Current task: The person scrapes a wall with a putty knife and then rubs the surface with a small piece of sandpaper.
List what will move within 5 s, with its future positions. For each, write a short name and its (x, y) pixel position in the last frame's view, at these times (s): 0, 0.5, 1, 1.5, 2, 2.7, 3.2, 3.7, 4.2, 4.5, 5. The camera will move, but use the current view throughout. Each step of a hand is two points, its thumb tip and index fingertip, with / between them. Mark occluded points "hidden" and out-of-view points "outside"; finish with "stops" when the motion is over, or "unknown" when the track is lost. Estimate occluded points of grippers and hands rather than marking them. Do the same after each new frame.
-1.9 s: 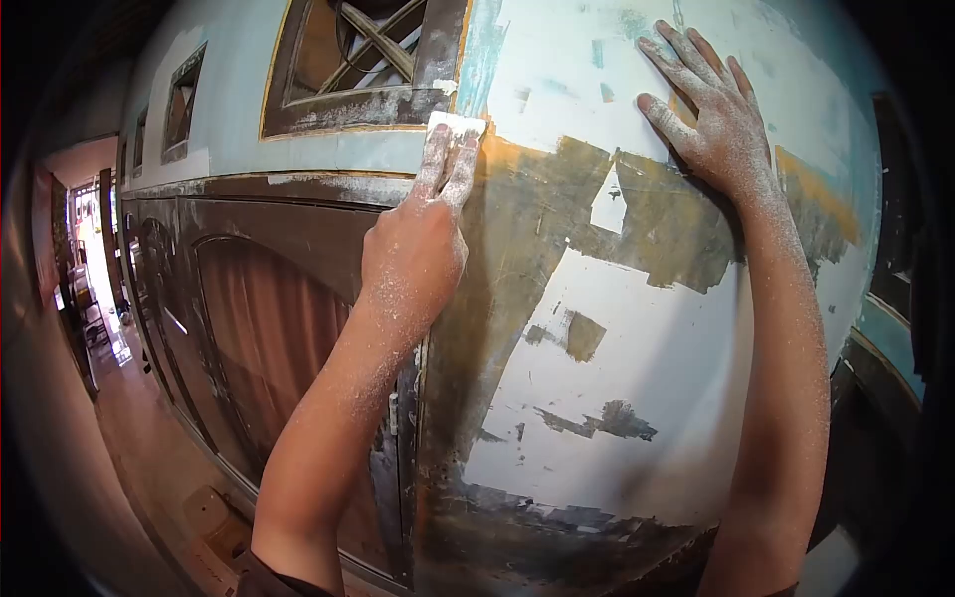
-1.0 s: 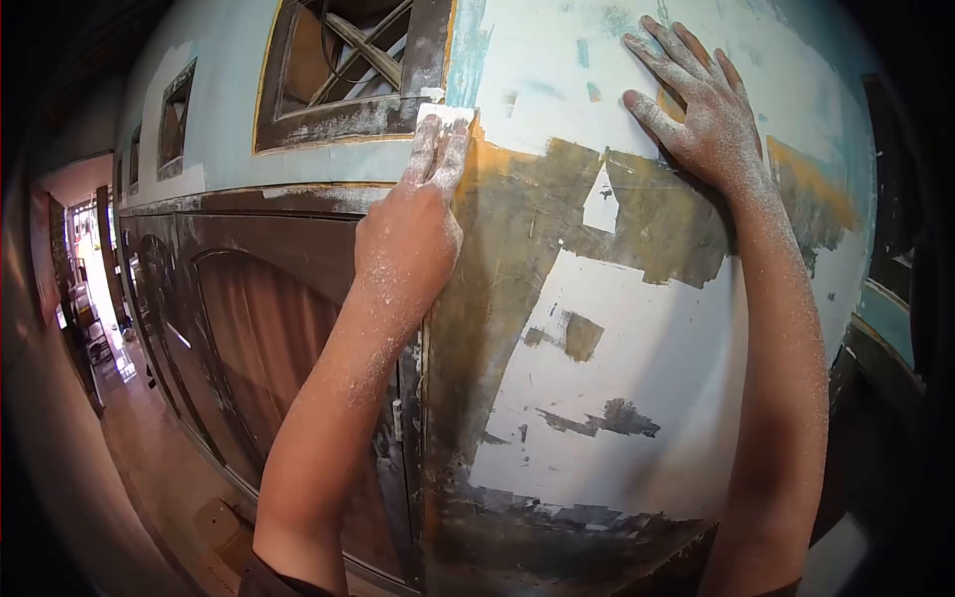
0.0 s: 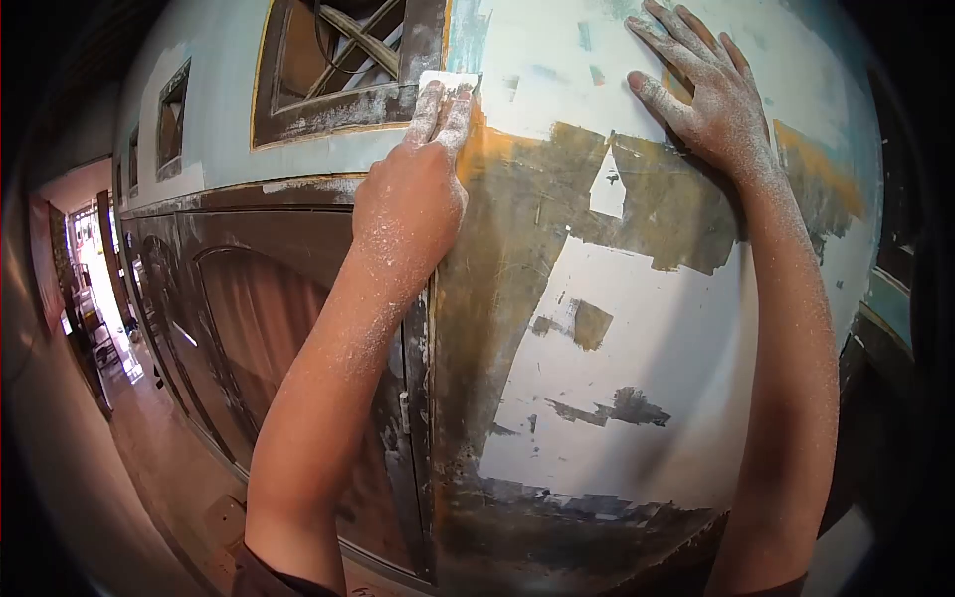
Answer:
white-coated putty knife: (448, 90) (451, 78) (451, 76) (453, 63) (457, 51) (443, 112) (450, 119) (450, 96) (451, 118) (454, 114) (455, 128)
left hand: (415, 182)/(446, 117) (436, 163)/(433, 159) (440, 148)/(436, 142) (436, 136)/(430, 133) (442, 118)/(436, 111) (424, 196)/(454, 118) (439, 198)/(455, 142) (438, 180)/(453, 142) (446, 199)/(454, 161) (431, 204)/(457, 138) (453, 217)/(450, 208)
right hand: (636, 81)/(644, 26) (640, 83)/(645, 27) (642, 86)/(649, 30) (646, 73)/(649, 26) (647, 81)/(655, 29) (648, 79)/(656, 32) (651, 79)/(658, 34) (651, 77)/(660, 36) (649, 79)/(659, 34) (651, 77)/(649, 26) (650, 78)/(649, 25)

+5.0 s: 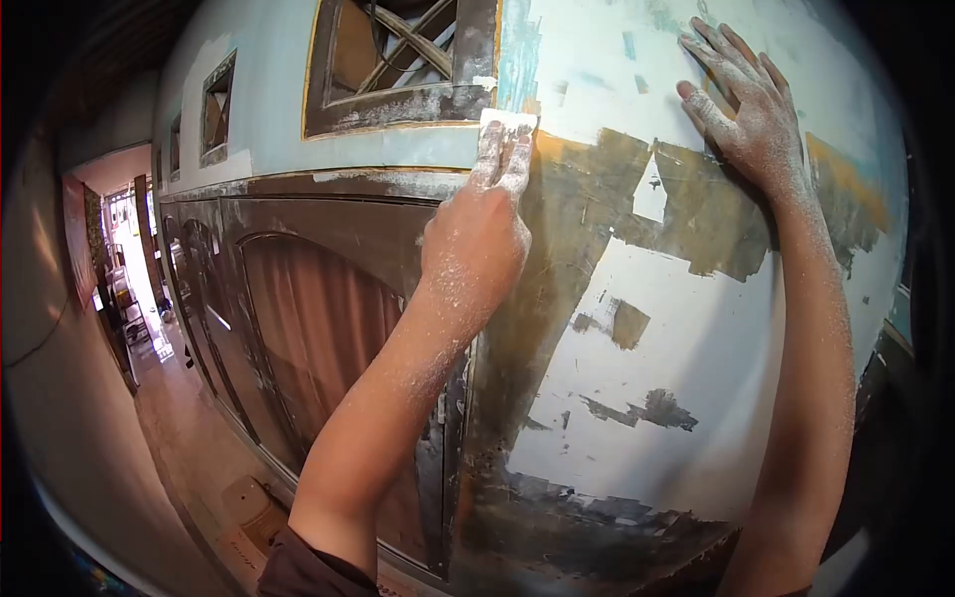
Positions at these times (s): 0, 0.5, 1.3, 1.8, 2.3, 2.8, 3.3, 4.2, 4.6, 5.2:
white-coated putty knife: (507, 128) (509, 134) (512, 134) (515, 141) (522, 136) (526, 143) (529, 143) (543, 139) (555, 142) (564, 153)
left hand: (503, 213)/(500, 205) (505, 214)/(509, 188) (486, 232)/(509, 166) (505, 230)/(502, 219) (492, 239)/(508, 193) (517, 234)/(510, 233) (519, 231)/(525, 208) (511, 235)/(538, 173) (536, 226)/(562, 157) (546, 242)/(563, 190)
right hand: (690, 88)/(689, 36) (682, 96)/(681, 46) (685, 96)/(688, 54) (687, 94)/(693, 60) (688, 94)/(693, 59) (689, 94)/(694, 58) (691, 93)/(696, 59) (694, 90)/(698, 60) (699, 98)/(702, 64) (733, 158)/(725, 90)

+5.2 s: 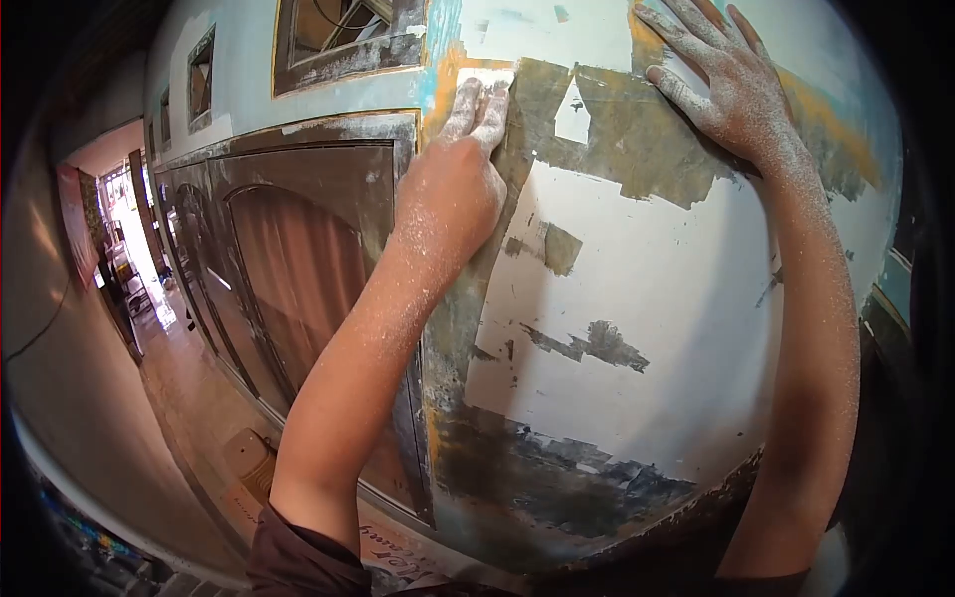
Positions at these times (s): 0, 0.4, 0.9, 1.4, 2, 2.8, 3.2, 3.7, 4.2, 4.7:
white-coated putty knife: (483, 85) (490, 92) (486, 78) (490, 89) (486, 76) (477, 75) (476, 73) (482, 71) (490, 69) (507, 71)
left hand: (467, 168)/(488, 120) (468, 175)/(490, 124) (476, 159)/(491, 131) (482, 156)/(495, 124) (478, 155)/(474, 151) (468, 150)/(480, 133) (475, 151)/(470, 144) (477, 146)/(477, 153) (488, 146)/(488, 153) (499, 151)/(498, 158)

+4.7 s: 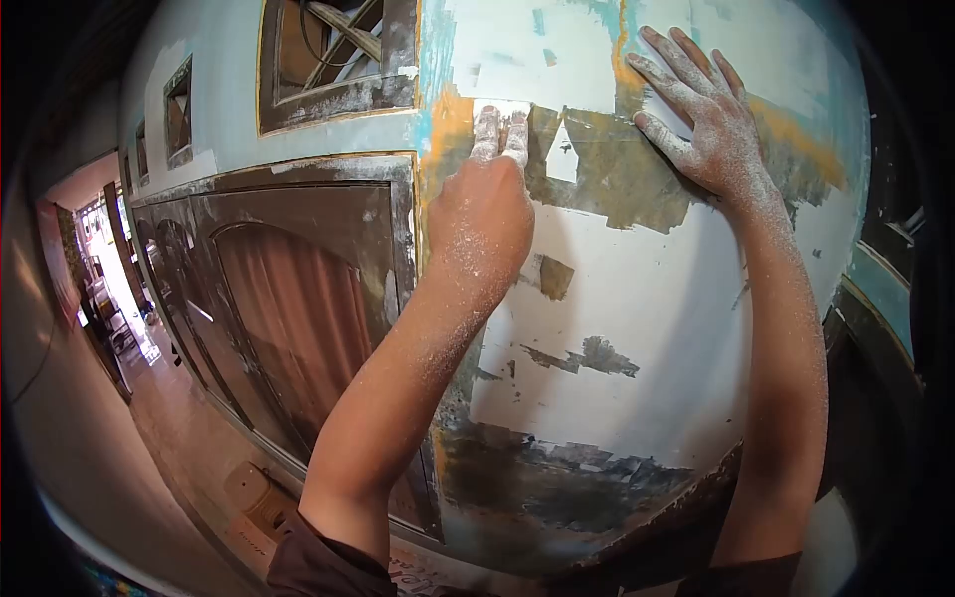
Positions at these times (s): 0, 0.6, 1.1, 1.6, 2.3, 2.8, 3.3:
white-coated putty knife: (501, 116) (517, 118) (527, 120) (537, 121) (565, 124) (579, 131) (595, 134)
left hand: (498, 194)/(495, 199) (514, 193)/(510, 195) (523, 197)/(519, 193) (535, 194)/(531, 193) (561, 205)/(556, 206) (581, 202)/(573, 204) (598, 211)/(590, 209)
right hand: (645, 112)/(633, 53) (667, 111)/(652, 57) (669, 112)/(653, 57) unknown

